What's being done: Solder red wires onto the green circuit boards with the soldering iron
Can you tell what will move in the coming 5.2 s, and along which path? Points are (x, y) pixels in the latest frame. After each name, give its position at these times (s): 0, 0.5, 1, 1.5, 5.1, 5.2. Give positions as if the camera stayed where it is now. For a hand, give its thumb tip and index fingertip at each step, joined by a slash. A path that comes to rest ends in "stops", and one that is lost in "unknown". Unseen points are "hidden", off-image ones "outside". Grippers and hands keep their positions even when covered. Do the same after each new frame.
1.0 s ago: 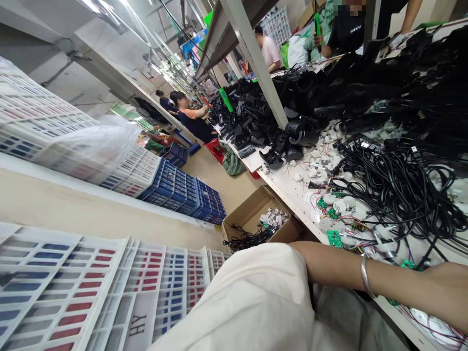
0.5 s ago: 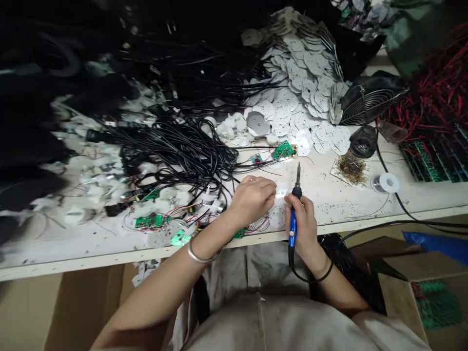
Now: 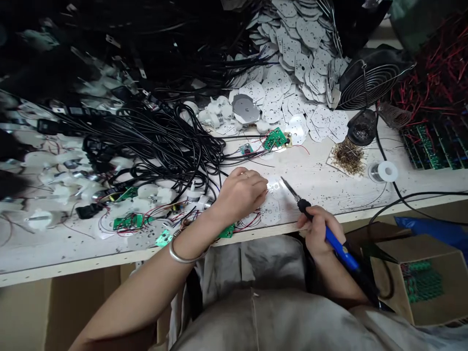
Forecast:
blue soldering iron: (322, 227) (318, 221) (318, 216) (320, 216) (297, 219) (289, 213)
left hand: (265, 188)/(263, 192) (264, 189)/(264, 193) (264, 190)/(265, 192) (264, 190)/(263, 193) (247, 169)/(252, 168) (253, 181)/(258, 181)
right hand: (313, 216)/(304, 209) (306, 208)/(295, 209) (307, 203)/(296, 205) (307, 203)/(297, 204) (282, 215)/(282, 203) (282, 213)/(280, 201)

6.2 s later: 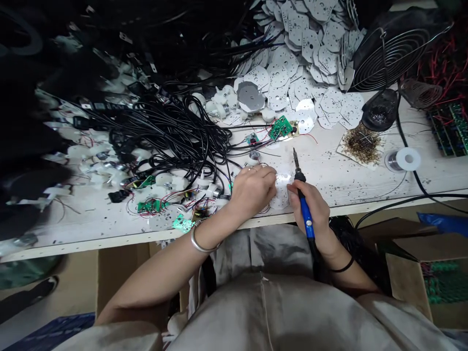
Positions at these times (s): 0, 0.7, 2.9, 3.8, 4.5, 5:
blue soldering iron: (304, 203) (331, 206) (303, 207) (298, 203) (320, 210) (328, 213)
left hand: (273, 181)/(273, 183) (271, 180)/(272, 184) (263, 186)/(281, 184) (274, 180)/(275, 182) stops
right hand: (292, 197)/(293, 183) (321, 192)/(309, 193) (288, 203)/(286, 186) (289, 194)/(287, 182) (307, 202)/(305, 191) (319, 200)/(307, 197)

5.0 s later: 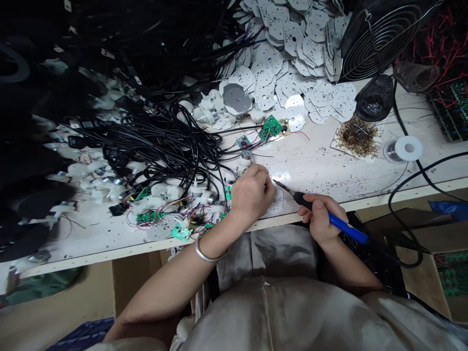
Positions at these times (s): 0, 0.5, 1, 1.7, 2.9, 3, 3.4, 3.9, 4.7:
blue soldering iron: (325, 214) (322, 213) (326, 215) (332, 207) (308, 128) (310, 129) (302, 115) (305, 110) (300, 168)
green circuit board with wires: (271, 128) (271, 128) (271, 128) (271, 128) (271, 128) (271, 128) (271, 128) (261, 114) (272, 129)
left hand: (266, 182)/(269, 187) (266, 183)/(269, 187) (266, 183)/(269, 187) (259, 190)/(261, 191) (268, 177)/(270, 166) (262, 170)/(264, 160) (262, 162)/(262, 165) (230, 132)/(232, 137) (239, 152)/(245, 142)
right hand: (314, 200)/(302, 198) (311, 202)/(301, 198) (316, 203)/(305, 198) (322, 204)/(330, 191) (301, 134)/(292, 122) (301, 134)/(294, 120) (297, 129)/(286, 111) (301, 130)/(290, 104) (285, 184)/(283, 160)

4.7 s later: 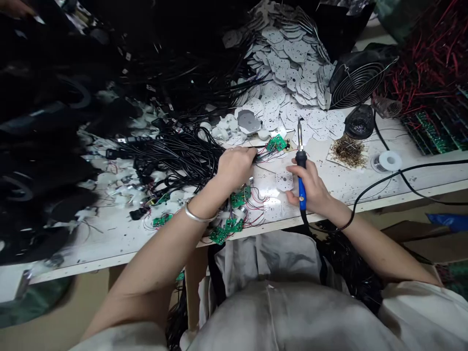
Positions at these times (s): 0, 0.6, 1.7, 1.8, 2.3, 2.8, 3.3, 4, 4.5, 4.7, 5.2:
blue soldering iron: (301, 175) (296, 184) (287, 185) (290, 183) (379, 191) (380, 183) (374, 181) (324, 200) (319, 202) (321, 203) (325, 205)
left hand: (249, 163)/(253, 156) (260, 175)/(262, 171) (265, 180)/(264, 181) (267, 181)/(264, 182) (277, 178)/(276, 180) (275, 180)/(275, 182) (273, 180)/(274, 183) (270, 184)/(271, 189) stops
right hand: (289, 190)/(287, 169) (293, 190)/(283, 177) (286, 191)/(275, 181) (286, 190)/(276, 180) (374, 181)/(368, 172) (377, 169)/(369, 165) (372, 168)/(367, 164) (315, 187)/(308, 192) (310, 190)/(304, 192) (310, 192)/(304, 193) (319, 196)/(314, 193)

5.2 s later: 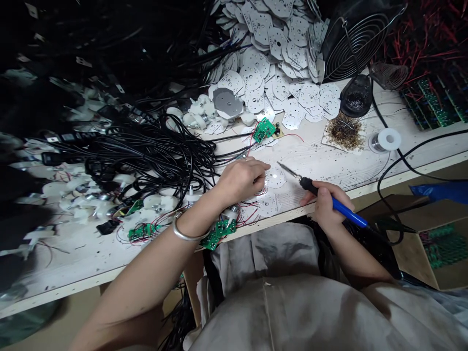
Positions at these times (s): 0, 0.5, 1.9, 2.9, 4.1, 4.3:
blue soldering iron: (325, 197) (289, 192) (286, 191) (288, 192) (307, 205) (310, 204)
left hand: (260, 176)/(263, 182) (253, 178)/(254, 179) (246, 166)/(248, 160) (263, 172)/(260, 174) stops
right hand: (318, 187)/(311, 183) (281, 192)/(273, 178) (282, 192)/(271, 182) (281, 192)/(273, 181) (297, 198)/(290, 196) (298, 198)/(292, 195)

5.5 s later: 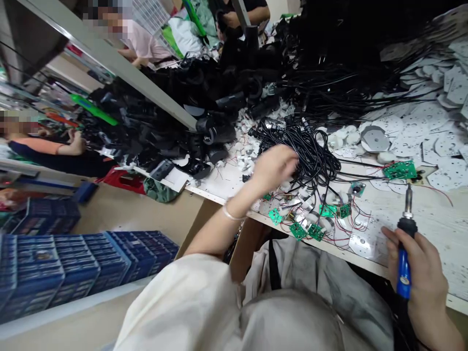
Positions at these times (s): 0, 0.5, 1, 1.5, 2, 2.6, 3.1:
blue soldering iron: (405, 250) (403, 248) (401, 250) (397, 240) (413, 240) (413, 241) (452, 285)
thin red wire: hidden hidden (227, 147) (392, 165) (382, 209) (371, 219) (366, 218)
left hand: (291, 161)/(295, 161) (230, 164)/(230, 167) (226, 146)/(224, 146) (395, 169)/(382, 167) (378, 210)/(376, 213) (370, 212)/(367, 216) (368, 209)/(365, 213)
right hand: (385, 243)/(402, 229) (385, 244)/(400, 230) (382, 243)/(395, 228) (384, 237)/(390, 220) (394, 236)/(408, 218) (396, 236)/(405, 219) (445, 265)/(421, 255)

